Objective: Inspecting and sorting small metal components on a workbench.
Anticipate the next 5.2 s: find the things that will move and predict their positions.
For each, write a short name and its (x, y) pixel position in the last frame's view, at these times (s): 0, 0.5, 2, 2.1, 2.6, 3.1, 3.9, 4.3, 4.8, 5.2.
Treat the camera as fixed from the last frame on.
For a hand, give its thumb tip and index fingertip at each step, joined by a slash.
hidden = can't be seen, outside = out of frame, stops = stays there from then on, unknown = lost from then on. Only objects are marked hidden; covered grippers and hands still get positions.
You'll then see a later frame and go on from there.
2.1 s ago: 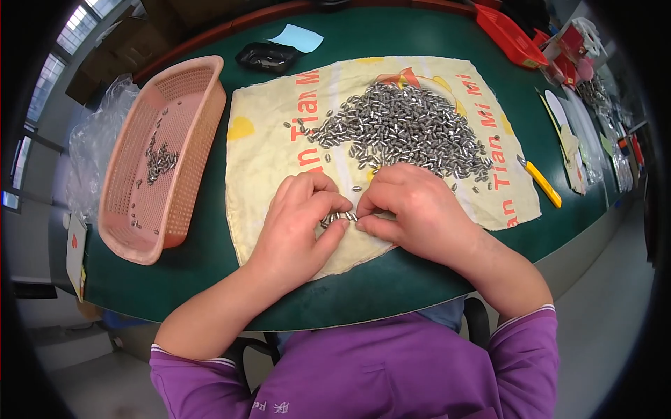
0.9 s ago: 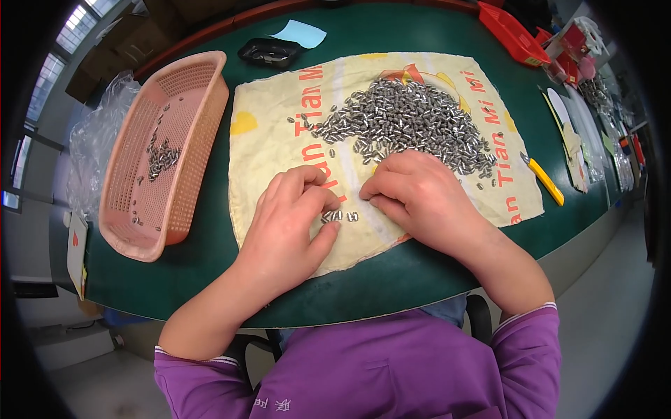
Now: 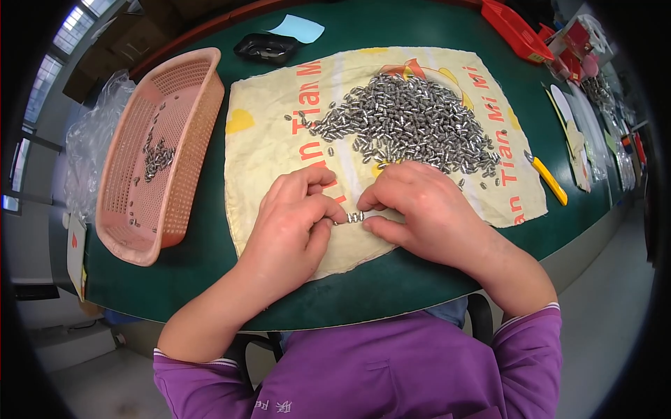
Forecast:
yellow utility knife: (548, 179) (548, 179) (548, 179) (548, 179) (548, 179) (548, 179) (548, 179) (531, 141) (505, 114) (377, 181)
single silver metal bead: hidden hidden hidden hidden hidden hidden (337, 220) (301, 171) (323, 179) (325, 182)
left hand: (322, 225)/(333, 213) (331, 229)/(329, 214) (324, 243)/(315, 234) (324, 243)/(315, 234) (323, 243)/(320, 232) (329, 244)/(325, 231) (334, 228)/(329, 214) (302, 178)/(298, 165) (324, 183)/(314, 158) (322, 186)/(306, 150)
right hand: (374, 223)/(370, 205) (370, 222)/(356, 212) (375, 230)/(373, 223) (374, 230)/(372, 225) (374, 229)/(375, 223) (380, 223)/(383, 220) (380, 206)/(379, 199) (513, 134)/(515, 120) (502, 119)/(490, 102) (367, 188)/(338, 165)

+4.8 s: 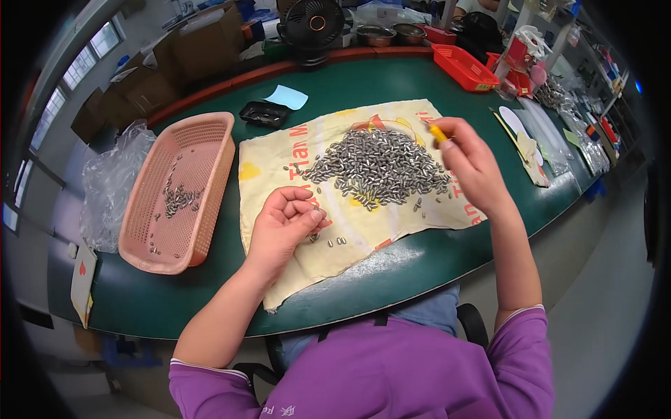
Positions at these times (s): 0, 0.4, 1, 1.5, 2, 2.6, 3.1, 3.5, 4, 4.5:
yellow utility knife: (443, 141) (354, 202) (353, 214) (352, 196) (349, 210) (356, 186) (350, 210) (357, 185) (348, 209) (385, 151)
right hand: (442, 145)/(432, 136) (348, 209)/(326, 196) (346, 222)/(322, 209) (347, 203)/(324, 189) (342, 219)/(319, 205) (348, 197)/(326, 182) (342, 221)/(318, 205) (348, 194)/(329, 177) (341, 221)/(316, 203) (375, 152)/(364, 136)

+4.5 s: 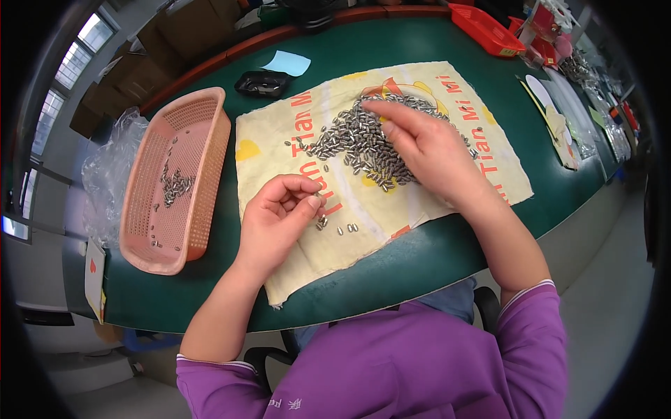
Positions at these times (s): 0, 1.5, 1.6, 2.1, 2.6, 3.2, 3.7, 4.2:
yellow utility knife: (398, 124) (525, 164) stops
left hand: (315, 200)/(314, 186) (323, 248)/(312, 240) (320, 249)/(312, 239) (322, 248)/(315, 238) (326, 249)/(319, 236) (331, 248)/(324, 236) (335, 249)/(331, 235) (340, 240)/(338, 226)
right hand: (386, 124)/(372, 105) (365, 235)/(362, 227) (363, 237)/(361, 230) (365, 233)/(365, 226) (365, 234)/(363, 223) (367, 233)/(362, 219) (373, 225)/(366, 213) (363, 233)/(362, 224)

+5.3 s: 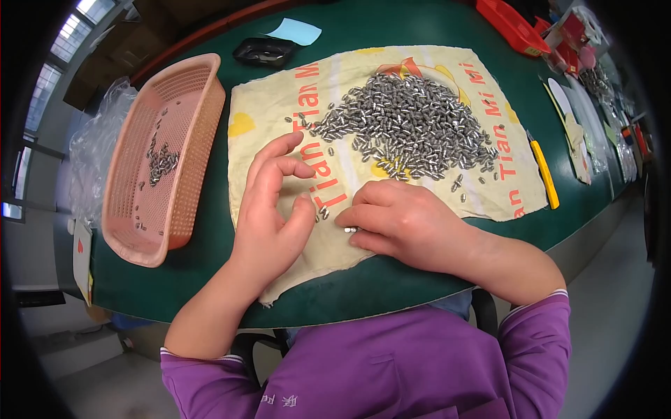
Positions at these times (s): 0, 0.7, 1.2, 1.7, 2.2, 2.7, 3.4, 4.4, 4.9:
small row of silver metal beads: (351, 229) (406, 146) (408, 143) (337, 232) hidden hidden hidden hidden hidden
yellow printed cloth: (382, 150) (382, 150) (382, 150) (382, 150) (382, 150) (382, 150) (382, 150) (382, 150) (401, 145)
left hand: (302, 200)/(309, 176) (308, 201)/(315, 187) (308, 194)/(319, 180) (329, 171)/(363, 210) (131, 102)/(123, 111) unknown
right hand: (360, 242)/(347, 223) (409, 130)/(388, 139) (411, 126)/(391, 135) (354, 224)/(341, 209) (358, 199)/(348, 182) outside outside (469, 221)/(438, 213) (515, 150)/(505, 141)

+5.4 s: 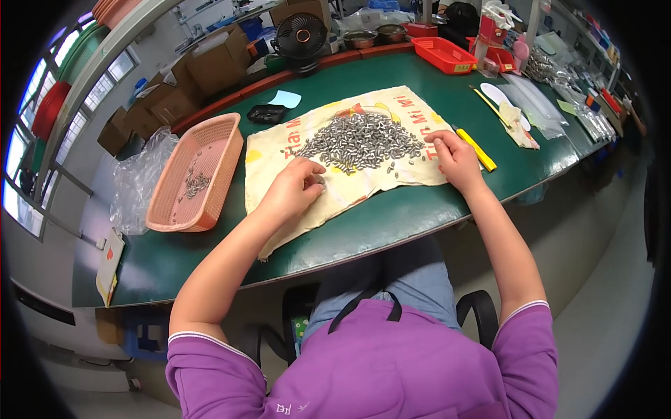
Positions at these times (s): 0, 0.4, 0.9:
left hand: (316, 185)/(319, 171) (280, 183)/(263, 159) (277, 186)/(262, 161)
right hand: (434, 141)/(428, 139) (335, 160)/(322, 150) (308, 192)/(298, 183)

